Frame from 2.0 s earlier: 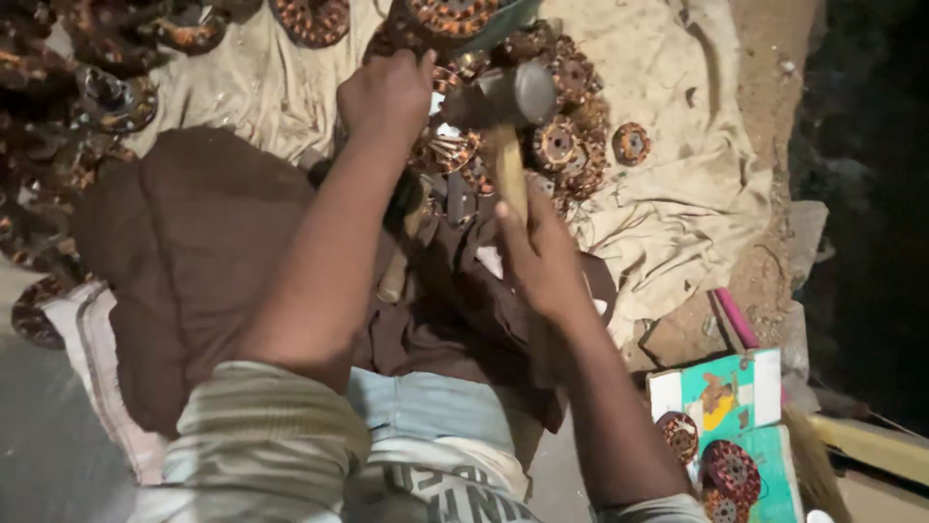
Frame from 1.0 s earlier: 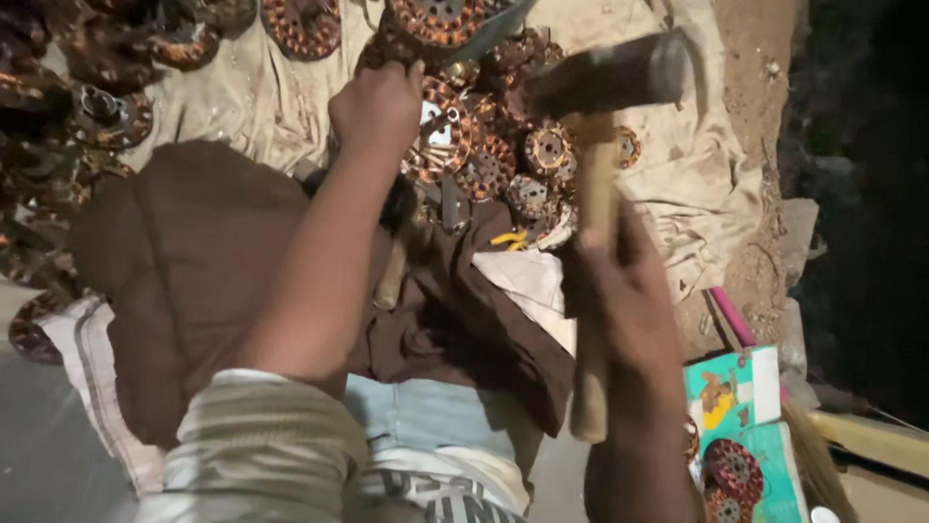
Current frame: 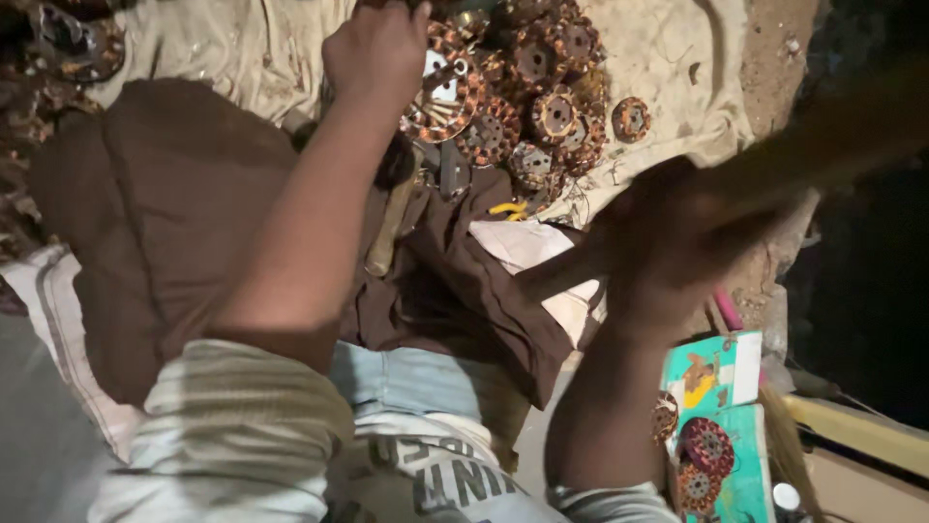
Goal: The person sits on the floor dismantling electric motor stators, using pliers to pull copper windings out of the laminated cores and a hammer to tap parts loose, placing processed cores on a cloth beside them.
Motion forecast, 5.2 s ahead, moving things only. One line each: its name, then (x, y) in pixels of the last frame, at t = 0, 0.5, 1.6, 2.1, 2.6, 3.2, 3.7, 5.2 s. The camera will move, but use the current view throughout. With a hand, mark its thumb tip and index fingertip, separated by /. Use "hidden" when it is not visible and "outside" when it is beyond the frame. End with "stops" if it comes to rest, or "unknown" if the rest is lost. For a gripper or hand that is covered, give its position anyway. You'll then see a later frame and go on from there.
large wooden-handled hammer: (755, 182) (613, 154) (497, 149) (573, 142) (492, 222) (467, 247) (369, 216) (369, 216)
copper-wound stator with silver center: (438, 84) (426, 77) (428, 86) (423, 78) (418, 83) (374, 179) (343, 149) (357, 117)
yellow-handled pliers: (508, 211) (508, 211) (508, 211) (508, 211) (508, 211) (508, 211) hidden (440, 173)
left hand: (422, 10)/(398, 29) outside/(387, 23) (415, 2)/(390, 28) (409, 5)/(384, 30) (399, 15)/(380, 41) (361, 127)/(345, 148) (325, 122)/(325, 105) (340, 101)/(334, 92)
right hand: (680, 191)/(799, 164) (594, 191)/(599, 161) (516, 192)/(568, 147) (543, 193)/(590, 146) (479, 230)/(479, 211) (454, 230)/(451, 237) (485, 214)/(501, 194) (477, 199)/(479, 180)

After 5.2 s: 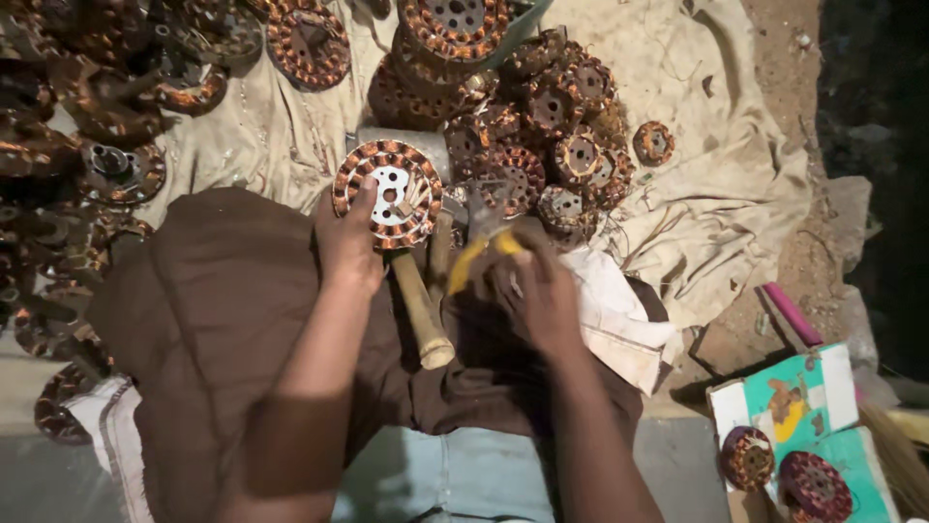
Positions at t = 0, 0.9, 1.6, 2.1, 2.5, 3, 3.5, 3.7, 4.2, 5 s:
copper-wound stator with silver center: (388, 193) (399, 196) (413, 207) (406, 205) (410, 205) (399, 205) (396, 203) (392, 209) (393, 202) (386, 182)
yellow-handled pliers: (483, 240) (441, 244) (457, 258) (470, 238) (448, 248) (447, 244) (445, 241) (444, 247) (478, 234) (492, 211)
left hand: (370, 181)/(362, 173) (379, 184)/(369, 190) (403, 198)/(389, 189) (377, 184)/(377, 172) (390, 190)/(385, 183) (383, 188)/(374, 190) (372, 185)/(357, 176) (363, 191)/(356, 188) (367, 182)/(362, 177) (372, 176)/(351, 164)
right hand: (521, 256)/(519, 236) (449, 261)/(451, 243) (463, 267)/(448, 273) (518, 245)/(453, 250) (442, 280)/(445, 254) (431, 273)/(455, 252) (431, 263)/(456, 252) (435, 266)/(456, 256) (453, 247)/(480, 240) (481, 266)/(486, 234)

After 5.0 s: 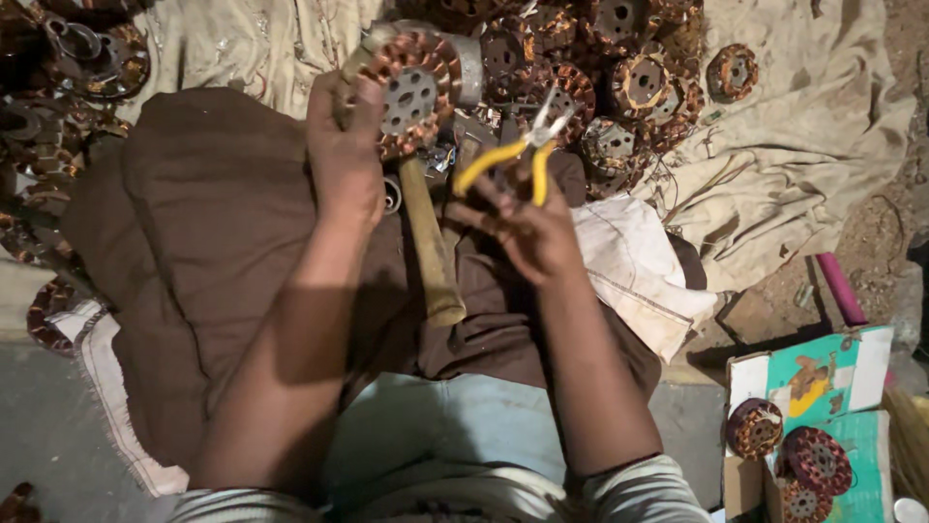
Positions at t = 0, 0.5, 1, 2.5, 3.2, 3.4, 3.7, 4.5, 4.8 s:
copper-wound stator with silver center: (404, 96) (401, 85) (416, 135) (426, 132) (419, 112) (406, 103) (417, 135) (462, 194) (474, 194)
yellow-handled pliers: (528, 145) (533, 151) (488, 182) (480, 188) (499, 224) (518, 203) (523, 168) (578, 159) (572, 164)
left hand: (385, 87)/(363, 68) (406, 101)/(381, 73) (418, 122)/(402, 85) (429, 146)/(432, 109) (419, 125)/(408, 81) (399, 120)/(384, 74) (372, 96)/(388, 96) (428, 121)/(470, 141) (477, 191)/(467, 155)
right hand: (507, 210)/(517, 172) (509, 213)/(519, 181) (482, 222)/(477, 203) (477, 209)/(486, 194) (483, 238)/(480, 243) (501, 223)/(500, 218) (517, 191)/(502, 172) (526, 189)/(550, 156) (525, 193)/(536, 179)

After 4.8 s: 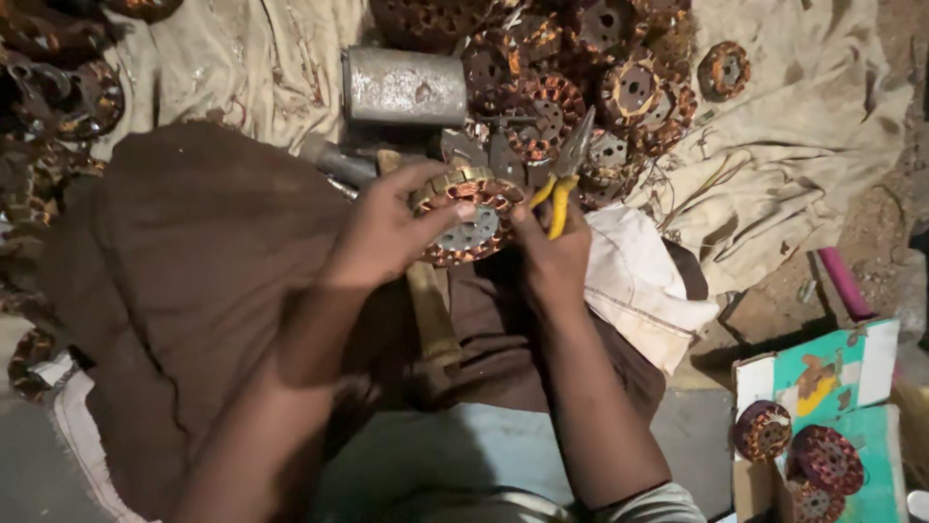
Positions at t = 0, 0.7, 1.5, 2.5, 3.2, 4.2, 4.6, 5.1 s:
large wooden-handled hammer: (421, 273) (421, 273) (421, 273) (421, 273) (421, 273) (432, 207) (386, 298) (386, 298)
copper-wound stator with silver center: (464, 215) (484, 223) (485, 227) (486, 228) (588, 114) stops
yellow-handled pliers: (563, 179) (570, 199) (565, 197) (570, 180) (453, 225) (485, 203) (485, 203) hidden
short dark steel pipe: (374, 225) (374, 225) (374, 225) hidden hidden (399, 339) (302, 142) (366, 190)
slim metal motor shaft: (343, 187) (343, 187) (343, 187) hidden hidden hidden (407, 217) (453, 172)
left hand: (467, 213)/(455, 175) (488, 243)/(486, 206) (490, 248)/(491, 205) (442, 188)/(434, 142) (376, 238)/(360, 200) (362, 340)/(409, 297) (291, 152)/(275, 120) (452, 196)/(444, 159)
right hand: (517, 211)/(528, 195) (516, 230)/(538, 196) (522, 227)/(534, 210) (532, 232)/(547, 213) (468, 256)/(495, 223) (415, 243)/(427, 224) (434, 221)/(431, 205) (487, 215)/(481, 197)

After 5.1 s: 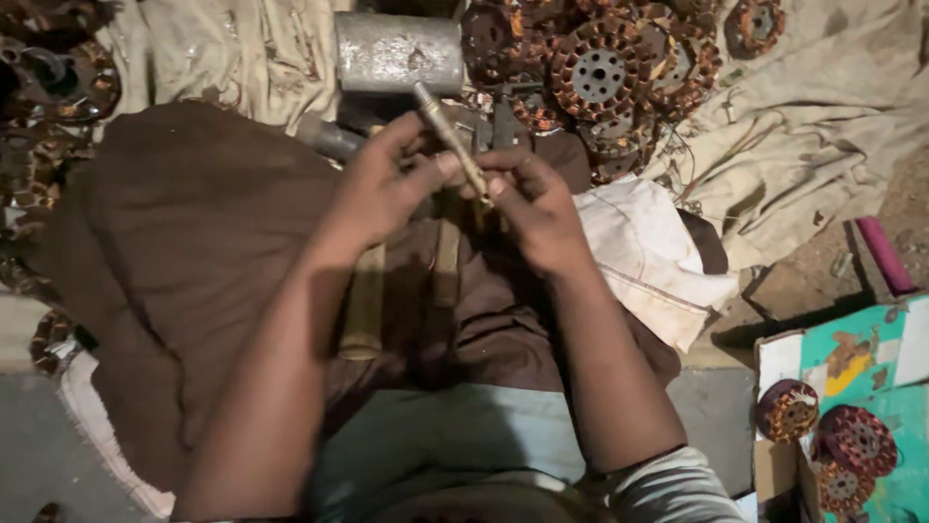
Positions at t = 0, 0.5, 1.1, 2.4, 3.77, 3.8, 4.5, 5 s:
yellow-handled pliers: hidden hidden (483, 170) (451, 236) (417, 206) (417, 204) (427, 189) (424, 173)
short dark steel pipe: (355, 161) (410, 200) stops
slim metal motor shaft: (451, 141) (432, 153) (422, 161) (392, 143) (355, 168) (355, 166) (326, 133) (348, 128)
left hand: (451, 166)/(444, 128) (420, 129)/(435, 118) (425, 131)/(425, 121) (405, 135)/(409, 99) (311, 101)/(336, 107) (309, 103)/(335, 108) (279, 73)/(317, 75) (317, 62)/(353, 55)
right hand: (490, 186)/(483, 168) (471, 199)/(470, 183) (472, 210)/(509, 168) (474, 271)/(467, 272) (413, 222)/(422, 199) (414, 222)/(422, 198) (443, 226)/(440, 186) (443, 209)/(443, 175)

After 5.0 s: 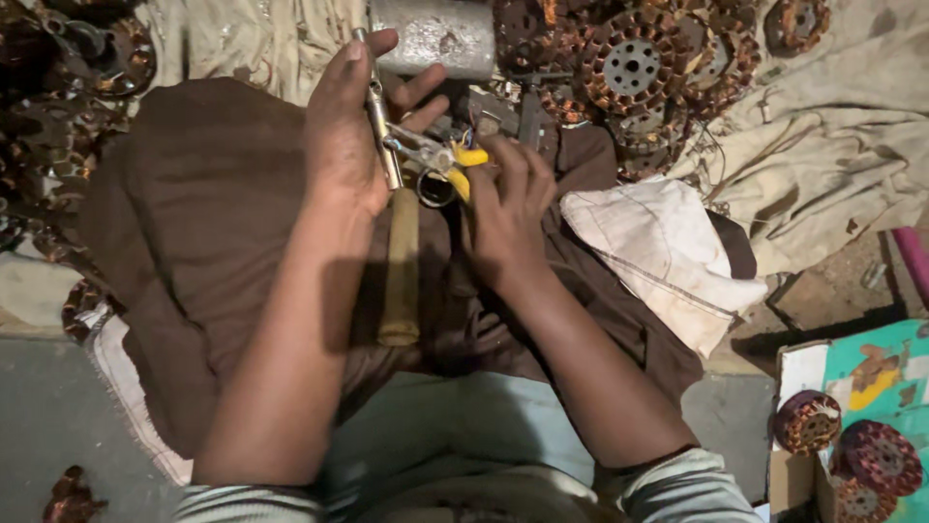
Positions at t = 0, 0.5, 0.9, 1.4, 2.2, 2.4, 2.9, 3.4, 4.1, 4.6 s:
yellow-handled pliers: (450, 160) (454, 203) (450, 213) (484, 175) (457, 179) (462, 181) (464, 194) (484, 190) (492, 201) (524, 167)
slim metal motor shaft: (377, 110) (422, 130) (410, 109) (427, 120) (395, 113) (409, 124) (425, 159) (457, 100) (487, 140) (438, 85)
left hand: (350, 42)/(385, 37) (405, 31)/(435, 69) (385, 40)/(423, 72) (383, 48)/(412, 78) (353, 32)/(414, 62) (384, 39)/(434, 81) (442, 78)/(465, 93) (488, 192)/(456, 23) (354, 96)/(553, 118) (347, 109)/(470, 40)
right hand: (467, 198)/(468, 163) (484, 215)/(458, 247) (477, 230)/(471, 268) (478, 206)/(469, 215) (462, 220)/(460, 172) (465, 218)/(473, 179) (458, 216)/(467, 211) (475, 216)/(466, 229) (533, 221)/(503, 254) (511, 221)/(526, 170)

